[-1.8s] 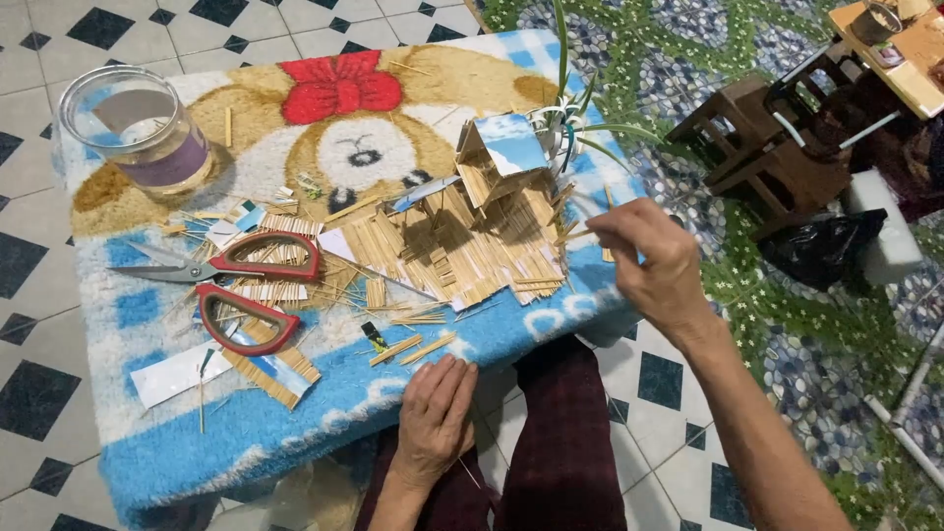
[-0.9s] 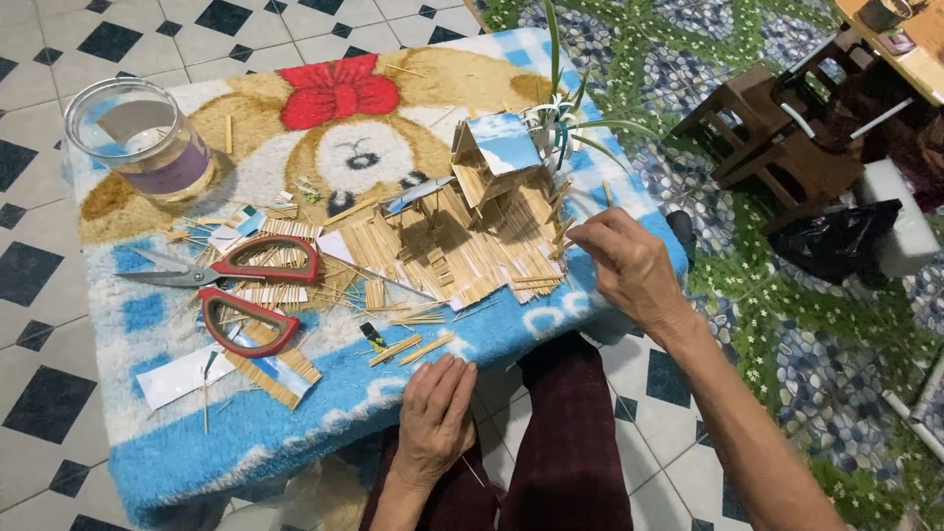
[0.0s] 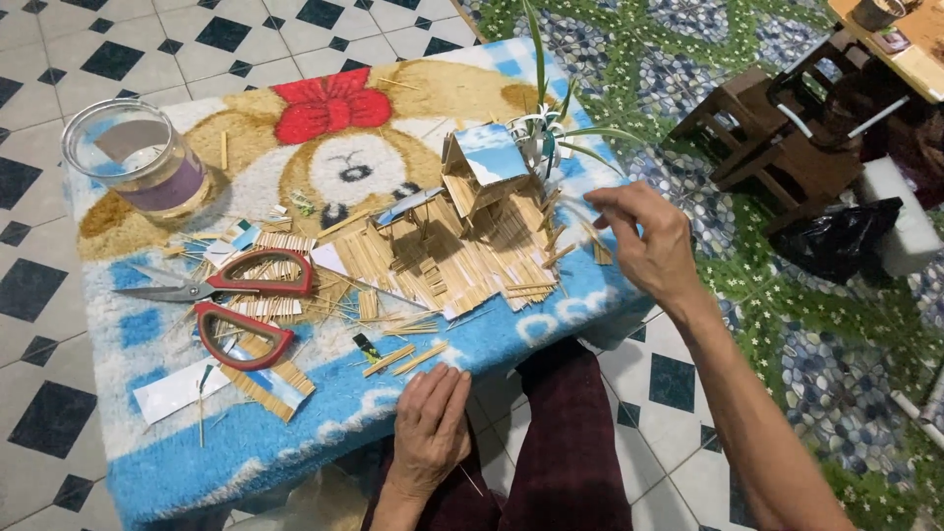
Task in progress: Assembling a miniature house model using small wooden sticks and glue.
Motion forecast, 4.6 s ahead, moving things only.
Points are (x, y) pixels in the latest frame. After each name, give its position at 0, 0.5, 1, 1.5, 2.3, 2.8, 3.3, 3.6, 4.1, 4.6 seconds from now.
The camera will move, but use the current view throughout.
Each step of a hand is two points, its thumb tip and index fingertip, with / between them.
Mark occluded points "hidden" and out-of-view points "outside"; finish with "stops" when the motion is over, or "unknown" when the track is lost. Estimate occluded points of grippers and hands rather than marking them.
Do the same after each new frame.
left hand: (460, 401)/(469, 374) (500, 309)/(512, 262) (521, 265)/(532, 235) (533, 261)/(555, 230) (538, 262)/(560, 223) (537, 260)/(554, 221) (528, 266)/(544, 214) (536, 265)/(548, 218) (535, 265)/(548, 232) (550, 244)/(556, 207)
right hand: (607, 210)/(589, 200) (591, 216)/(580, 206) (586, 218)/(569, 209) (589, 218)/(569, 212) (592, 217)/(574, 210) (594, 222)/(576, 212) (594, 221)/(578, 208) (592, 210)/(584, 195) (574, 197)/(569, 197) (571, 199)/(569, 191)

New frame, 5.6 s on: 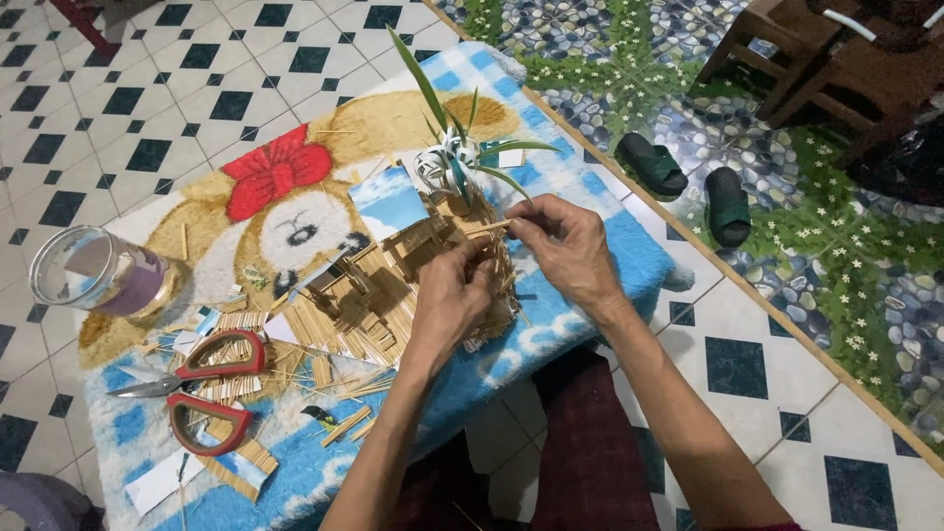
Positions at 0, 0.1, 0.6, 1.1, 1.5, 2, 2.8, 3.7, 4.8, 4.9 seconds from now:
flat wooden stick: (488, 227) (488, 223) (490, 221) (509, 203) (494, 219) (486, 215) stops
left hand: (494, 269)/(494, 245) (493, 266)/(495, 242) (492, 267)/(494, 241) (488, 268)/(492, 238) (487, 267)/(490, 233) (489, 263)/(480, 227) stops
right hand: (515, 222)/(509, 219) (517, 218)/(509, 215) (519, 215)/(511, 211) (538, 202)/(529, 198) (511, 201)/(504, 202) (501, 210)/(491, 212) (500, 214)/(487, 209) (499, 212)/(486, 208) (487, 218)/(486, 211) (489, 216)/(485, 210)

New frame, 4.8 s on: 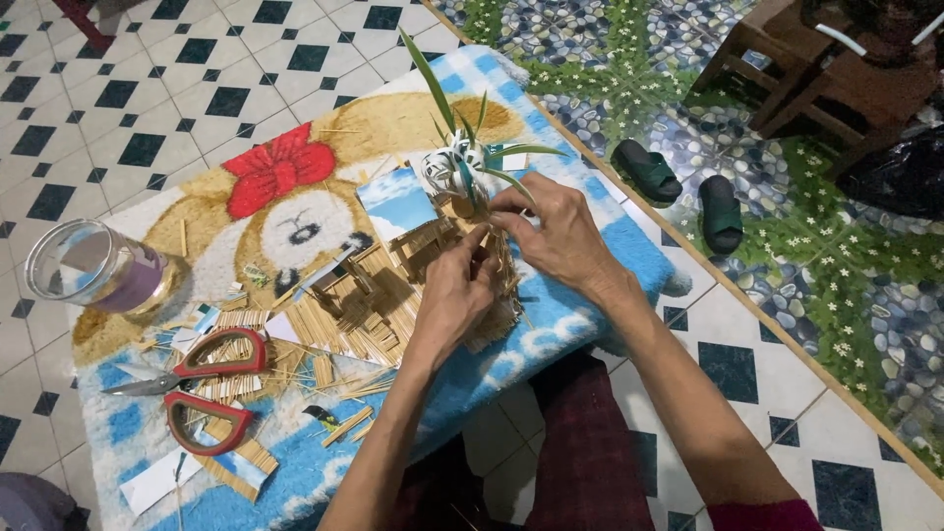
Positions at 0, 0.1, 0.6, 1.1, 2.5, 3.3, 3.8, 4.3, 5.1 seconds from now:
left hand: (495, 264)/(488, 225) (495, 264)/(488, 224) (496, 266)/(489, 227) (495, 266)/(490, 228) (403, 464)/(387, 423) (404, 451)/(387, 414) (404, 452)/(386, 415) (402, 453)/(386, 417) (453, 322)/(479, 288)
right hand: (491, 218)/(490, 211) (493, 216)/(490, 210) (490, 209)/(489, 203) (489, 200)/(488, 201) (585, 338)/(582, 321) (497, 270)/(494, 265) (497, 273)/(494, 272) (493, 283)/(488, 265) (568, 450)/(572, 432)

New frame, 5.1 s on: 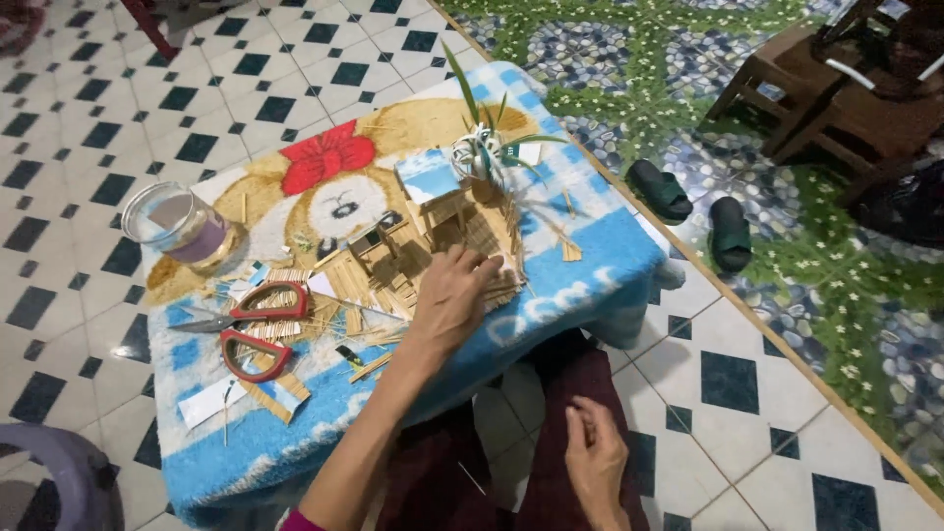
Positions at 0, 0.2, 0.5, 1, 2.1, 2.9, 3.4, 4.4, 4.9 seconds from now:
left hand: (476, 284)/(500, 256) (496, 280)/(501, 273) (500, 282)/(503, 279) (529, 261)/(527, 239) (547, 276)/(546, 251) (527, 266)/(545, 238) (534, 272)/(544, 221) (546, 277)/(535, 221) (508, 269)/(494, 219)

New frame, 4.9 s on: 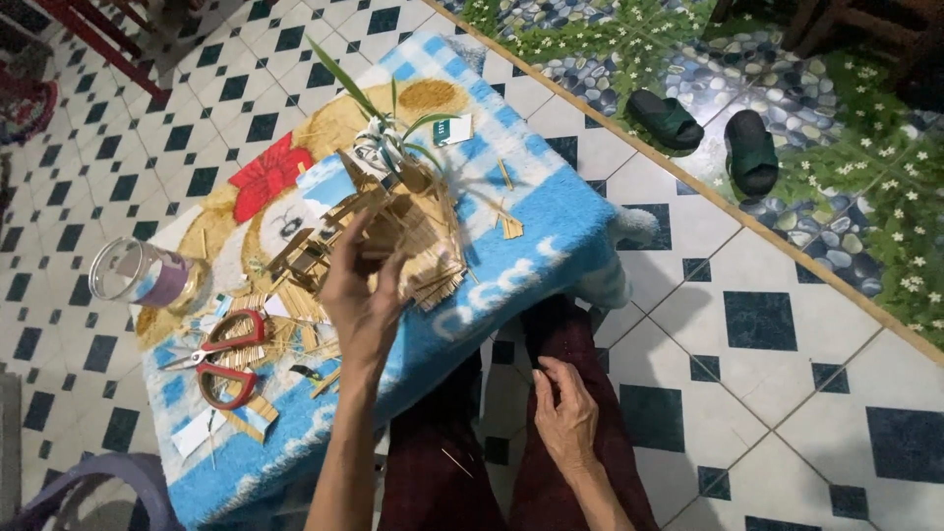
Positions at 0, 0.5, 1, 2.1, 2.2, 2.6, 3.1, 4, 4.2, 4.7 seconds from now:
small bunch of wooden sticks: (440, 285) (440, 285) (440, 285) (413, 272) (411, 272) (412, 270) (413, 274) (398, 281) (359, 307) (320, 331)
left hand: (404, 257)/(368, 210) (318, 392)/(286, 365) (306, 391)/(277, 364) (303, 394)/(273, 371) (304, 396)/(275, 369) (309, 392)/(278, 363) (303, 384)/(273, 358) (302, 371)/(275, 352) stops
right hand: (538, 376)/(543, 363) (464, 336)/(459, 317) (408, 297)/(412, 264) (407, 290)/(414, 277) (413, 290)/(413, 278) (416, 282)/(411, 269) (418, 284)/(409, 267) (400, 288)/(393, 285) (354, 318)/(348, 317) (369, 305)/(382, 304)

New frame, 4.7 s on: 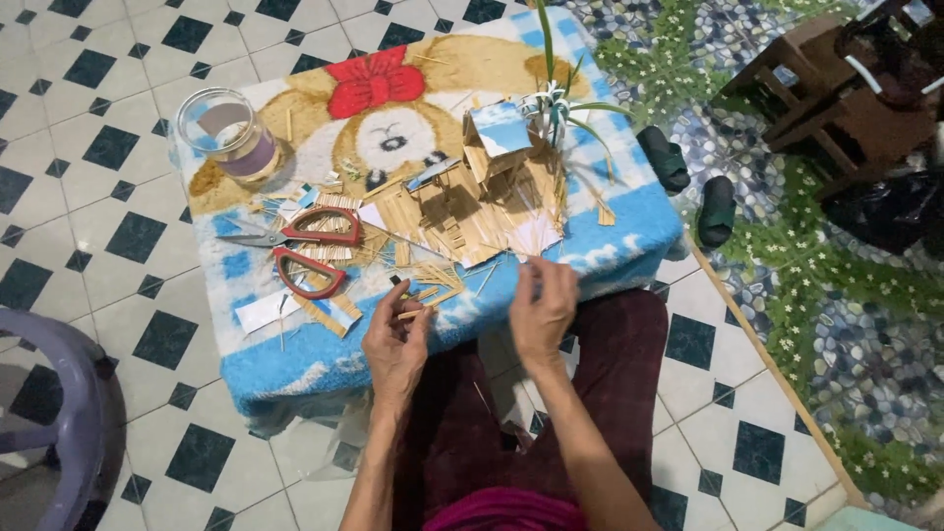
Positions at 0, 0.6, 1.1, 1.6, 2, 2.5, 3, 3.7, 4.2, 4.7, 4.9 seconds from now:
right hand: (505, 274)/(516, 276) (523, 251)/(543, 266) (532, 256)/(540, 274) (457, 284)/(468, 288) (523, 243)/(555, 248) (545, 245)/(559, 256) (550, 251)/(557, 264) (476, 295)/(483, 299) (529, 244)/(540, 219) (530, 241)/(543, 227) (539, 245)/(553, 231)

